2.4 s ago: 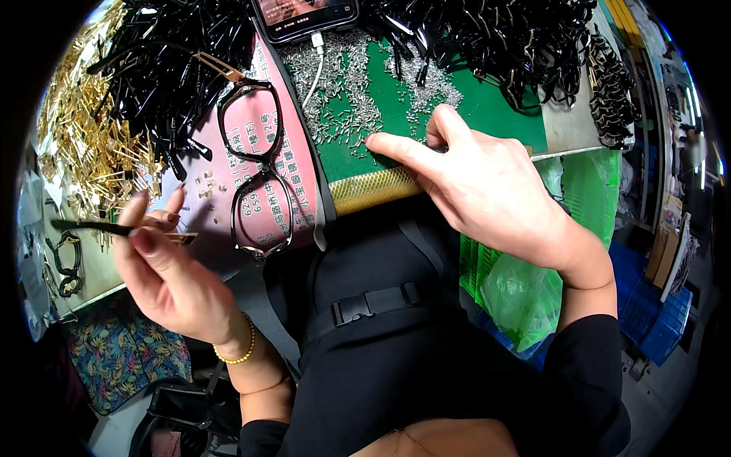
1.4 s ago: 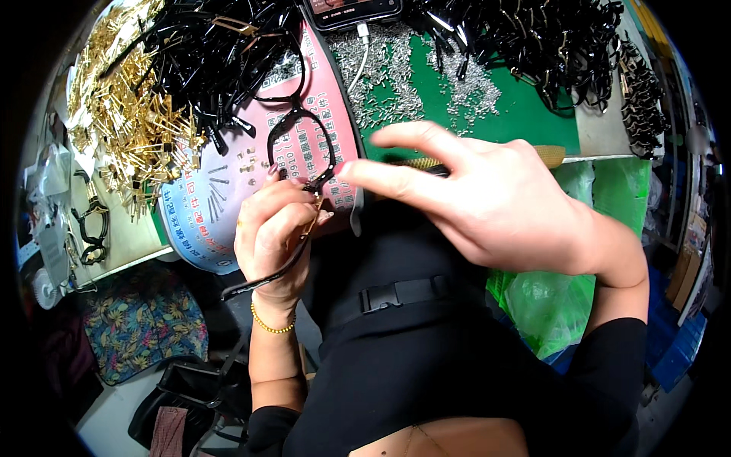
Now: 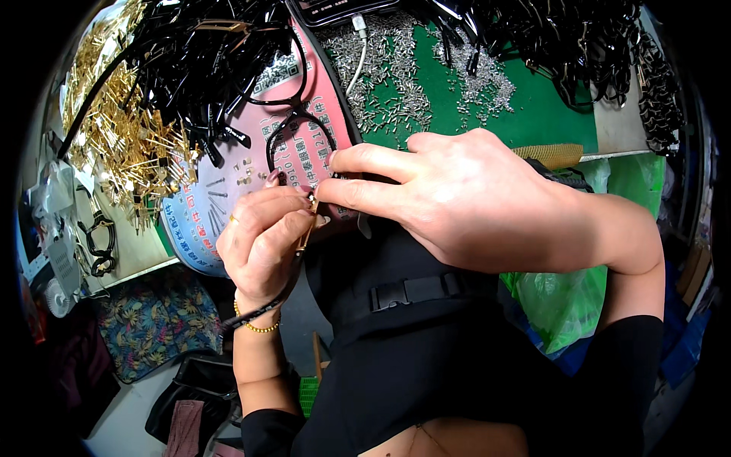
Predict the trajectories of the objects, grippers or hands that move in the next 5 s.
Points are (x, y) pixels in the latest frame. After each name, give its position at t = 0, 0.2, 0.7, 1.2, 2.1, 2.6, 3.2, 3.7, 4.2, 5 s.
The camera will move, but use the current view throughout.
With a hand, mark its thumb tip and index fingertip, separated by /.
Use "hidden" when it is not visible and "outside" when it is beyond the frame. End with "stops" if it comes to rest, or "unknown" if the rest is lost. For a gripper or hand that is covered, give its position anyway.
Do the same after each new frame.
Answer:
black and gold temple arm: (286, 288) (287, 289) (272, 261) hidden hidden hidden hidden hidden hidden hidden
electric screwdriver: hidden hidden hidden hidden (531, 59) (578, 45) (594, 177) (554, 192) hidden hidden
gold metal temple piece: hidden hidden hidden hidden hidden (272, 150) (466, 191) (454, 209) (413, 155) (398, 156)
black plastic temple arm: hidden hidden hidden hidden hidden hidden (560, 174) (521, 188) (423, 79) (413, 85)
left hand: (314, 214)/(303, 212) (313, 214)/(305, 211) (314, 223)/(305, 218) (110, 215)/(95, 222) (92, 202)/(92, 197) (285, 152)/(277, 146) (450, 208)/(467, 166) (452, 215)/(461, 216) (422, 170)/(424, 139) (406, 171)/(415, 151)
right hand: (411, 205)/(349, 190) (405, 204)/(345, 186) (395, 196)/(364, 158) (453, 170)/(453, 175) (519, 62)/(522, 47) (542, 46)/(550, 35) (539, 174)/(544, 154) (494, 201)/(499, 183) (526, 157)/(503, 121) (517, 163)/(483, 122)

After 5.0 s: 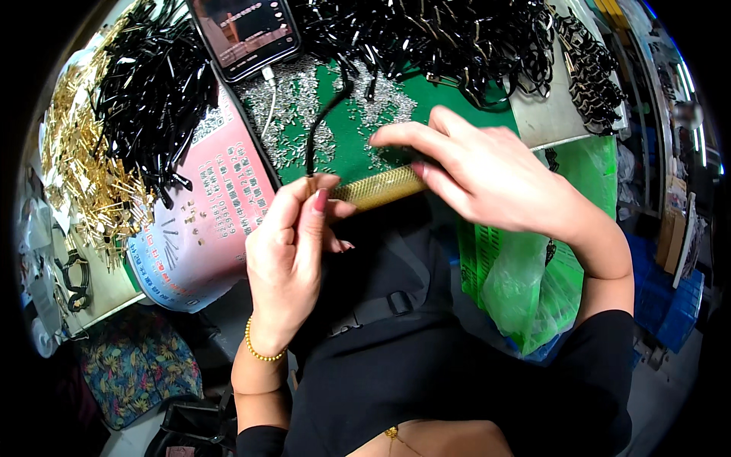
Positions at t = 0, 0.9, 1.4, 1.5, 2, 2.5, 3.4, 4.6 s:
electric screwdriver: hidden (353, 202) (158, 125) (168, 120) (253, 100) (430, 100) (484, 170) hidden
gold metal temple piece: (312, 185) (151, 259) (110, 285) (108, 271) (94, 237) (133, 244) (295, 263) hidden
black plastic temple arm: (319, 120) (137, 212) (95, 249) (95, 234) (79, 201) (126, 212) (350, 251) (298, 221)
black plastic temple arm: hidden hidden hidden hidden hidden hidden (481, 171) (300, 140)
left hand: (318, 197)/(329, 179) (271, 227)/(255, 194) (117, 259)/(112, 253) (112, 245)/(108, 239) (96, 208)/(106, 209) (138, 209)/(133, 219) (316, 215)/(311, 178) (309, 214)/(319, 198)
right hand: (426, 172)/(385, 141) (329, 210)/(311, 160) (165, 137)/(167, 119) (173, 128)/(177, 112) (172, 143)/(163, 130) (354, 140)/(357, 119) (416, 185)/(421, 178) (439, 174)/(418, 146)

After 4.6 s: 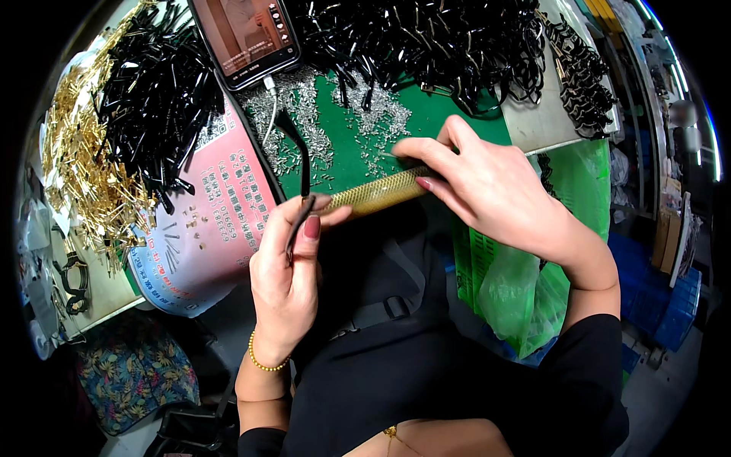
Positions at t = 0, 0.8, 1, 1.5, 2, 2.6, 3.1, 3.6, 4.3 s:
black plastic temple arm: (298, 226) (265, 191) (262, 185) (308, 192) (241, 205) (160, 225) (125, 274) (248, 177) (144, 197)
gold metal temple piece: (308, 209) (291, 194) (290, 186) (299, 185) hidden hidden (141, 252) (236, 179) hidden
black plastic temple arm: (300, 149) (279, 133) (281, 125) (304, 130) (223, 150) (129, 189) (84, 285) (235, 131) (102, 177)
black eyeglass frame: hidden hidden hidden hidden hidden hidden (328, 267) (257, 222) (257, 216)
left hand: (309, 219)/(318, 205) (294, 205)/(314, 193) (290, 198)/(311, 182) (305, 209)/(304, 175) (237, 220)/(240, 194) (188, 227)/(199, 201) (154, 250)/(151, 219) (242, 203)/(244, 184) (165, 175)/(177, 153)
right hand: (434, 181)/(413, 154) (421, 173)/(378, 145) (406, 180)/(365, 150) (359, 207)/(331, 174) (413, 212)/(405, 168) (495, 17)/(503, 1) (341, 177)/(328, 149) (403, 186)/(366, 158) (407, 184)/(340, 155)

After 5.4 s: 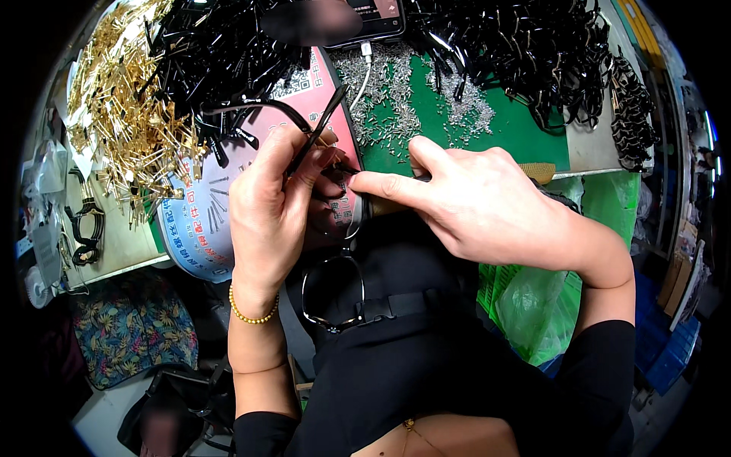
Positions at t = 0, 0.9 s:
black plastic temple arm: (272, 106) (294, 123)
left hand: (319, 155)/(325, 136) (321, 166)/(323, 156)

